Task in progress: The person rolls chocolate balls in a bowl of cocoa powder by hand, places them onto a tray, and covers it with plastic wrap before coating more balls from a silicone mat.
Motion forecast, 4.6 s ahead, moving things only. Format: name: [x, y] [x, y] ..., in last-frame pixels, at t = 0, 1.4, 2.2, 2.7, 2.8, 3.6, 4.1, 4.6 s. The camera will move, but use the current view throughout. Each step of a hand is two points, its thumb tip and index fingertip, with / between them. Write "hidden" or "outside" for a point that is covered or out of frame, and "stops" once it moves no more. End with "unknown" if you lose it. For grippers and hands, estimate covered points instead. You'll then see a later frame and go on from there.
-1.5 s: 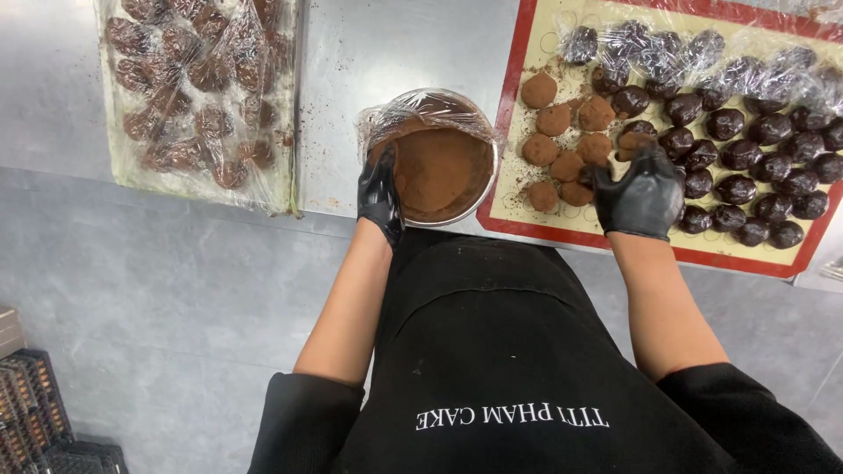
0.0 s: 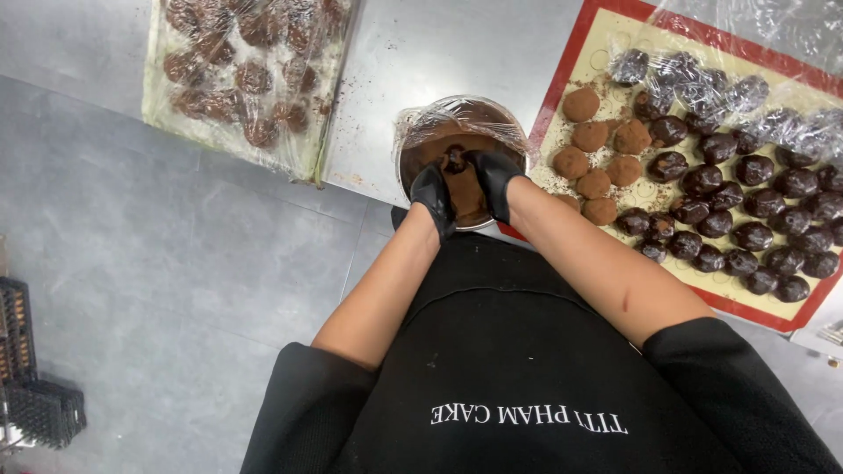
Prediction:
chocolate ball: [454, 159] [453, 165] [576, 185] [647, 197] [660, 199] stops
chocolate ball: [668, 166] [668, 166] [688, 199] [644, 184] [543, 201] [466, 144] [472, 155] [459, 155]
left hand: [442, 157]/[454, 153] [444, 145]/[467, 133] [474, 143]/[474, 135] [451, 151]/[447, 138] [451, 145]/[447, 136] [441, 151]/[455, 146] [449, 144]/[466, 142] [433, 145]/[457, 139]
right hand: [466, 155]/[460, 160] [463, 188]/[471, 149] [667, 207]/[687, 196] [622, 189]/[631, 176] [531, 211]/[544, 175] [493, 151]/[484, 152] [463, 165]/[477, 150] [468, 188]/[466, 174]

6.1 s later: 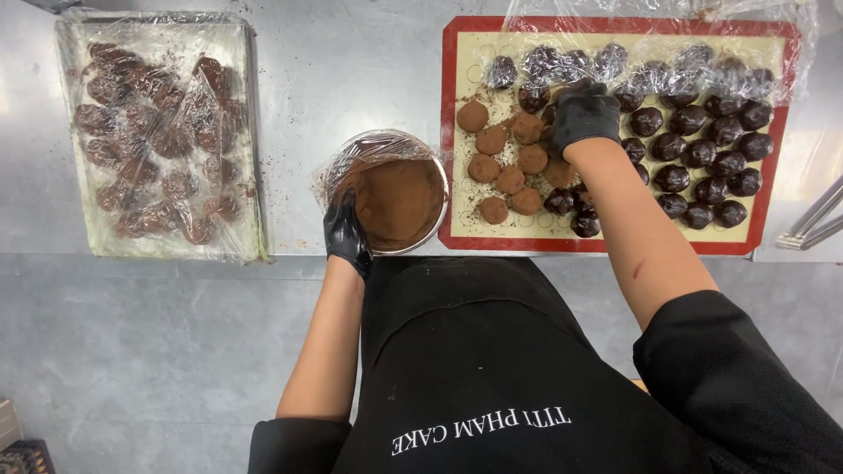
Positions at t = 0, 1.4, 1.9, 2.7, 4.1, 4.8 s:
chocolate ball: hidden [380, 185] [383, 181] [378, 195] hidden [559, 97]
chocolate ball: [533, 96] [533, 96] [533, 96] [533, 96] [528, 99] [377, 206]
left hand: [350, 194]/[352, 181] [361, 200]/[373, 191] [351, 191]/[365, 182] [344, 193]/[360, 180] [367, 187]/[379, 180] [359, 192]/[373, 189]
right hand: [562, 124]/[576, 100] [378, 189]/[372, 198] [369, 195]/[379, 174] [369, 217]/[371, 185] [519, 107]/[572, 87] [376, 220]/[384, 202]

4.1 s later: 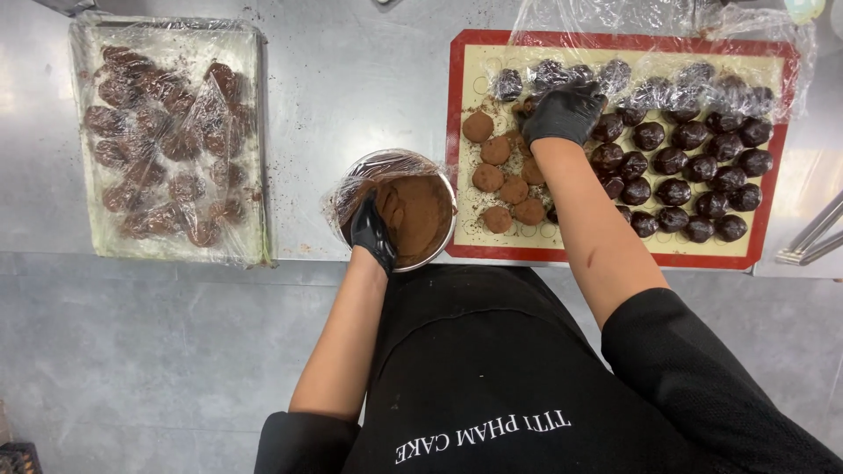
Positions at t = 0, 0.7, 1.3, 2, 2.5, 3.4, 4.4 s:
chocolate ball: [529, 108] [383, 209] [380, 193] [373, 204] [368, 197] [364, 198] [494, 132]
left hand: [371, 191]/[383, 184] [363, 195]/[376, 193] [363, 202]/[382, 196] [353, 195]/[372, 188] [340, 198]/[359, 183] [345, 195]/[365, 185] [363, 197]/[368, 188]
right hand: [520, 116]/[572, 98] [382, 224]/[390, 205] [395, 192]/[389, 202] [366, 204]/[374, 188] [373, 219]/[379, 197] [368, 219]/[356, 190] [472, 155]/[492, 126]

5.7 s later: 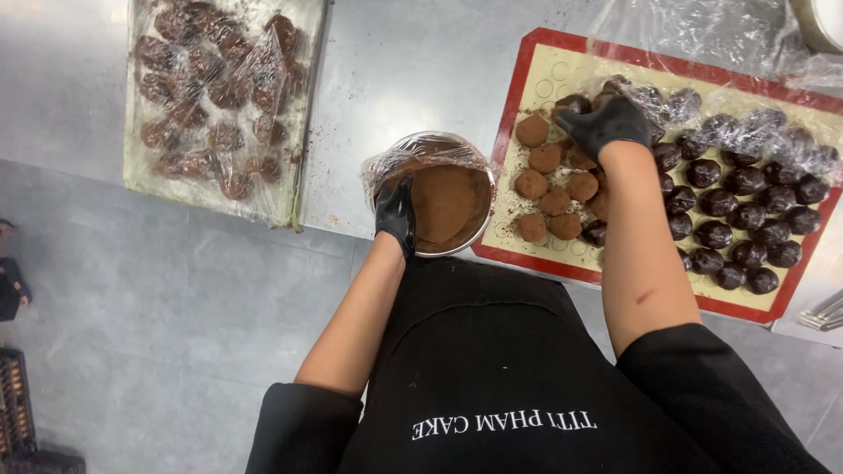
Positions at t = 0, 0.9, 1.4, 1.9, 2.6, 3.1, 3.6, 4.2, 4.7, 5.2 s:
chocolate ball: [572, 109] [430, 176] [429, 175] [429, 185] [427, 190] [552, 98] [563, 83] stops
clear plastic wrap sheet: [718, 79] [718, 79] [718, 79] [718, 79] [718, 79] [718, 79] [718, 102] [720, 93] [717, 64] [723, 60]
left hand: [405, 178]/[406, 172] [408, 183]/[422, 181] [402, 175]/[418, 170] [402, 182]/[421, 171] [406, 179]/[424, 171] [399, 179]/[408, 171] [397, 181]/[407, 172] [393, 181]/[398, 171] [416, 172]/[412, 164] [430, 193]/[420, 173]
right hand: [550, 119]/[588, 122] [437, 182]/[426, 188] [433, 172]/[434, 166] [439, 203]/[424, 180] [434, 215]/[423, 175] [537, 123]/[565, 92] [627, 128]/[633, 145] [602, 96]/[633, 90] [600, 89]/[639, 74] [621, 74]/[637, 89]

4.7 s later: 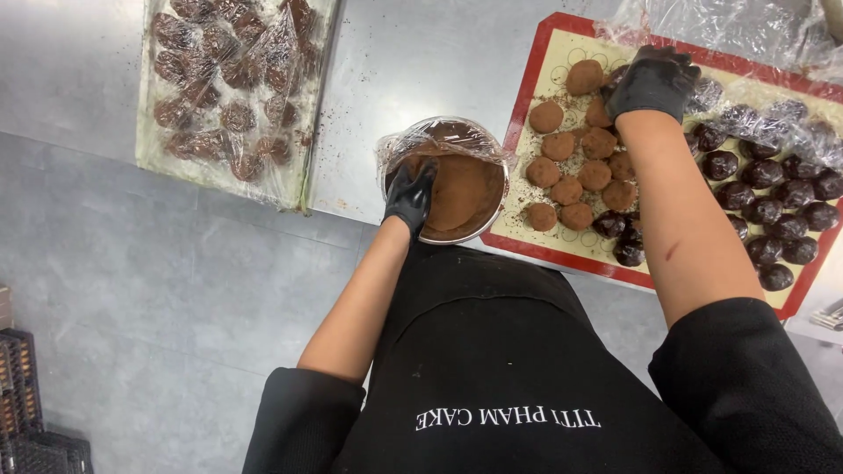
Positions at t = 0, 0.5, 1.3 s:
chocolate ball: [616, 79] [640, 74] [425, 181]
clear plastic wrap sheet: [731, 63] [739, 57] [665, 48]
left hand: [430, 167]/[425, 160] [442, 189]/[432, 169] [403, 173]/[411, 168]
right hand: [613, 87]/[652, 72] [637, 71]/[653, 85] [421, 186]/[431, 174]

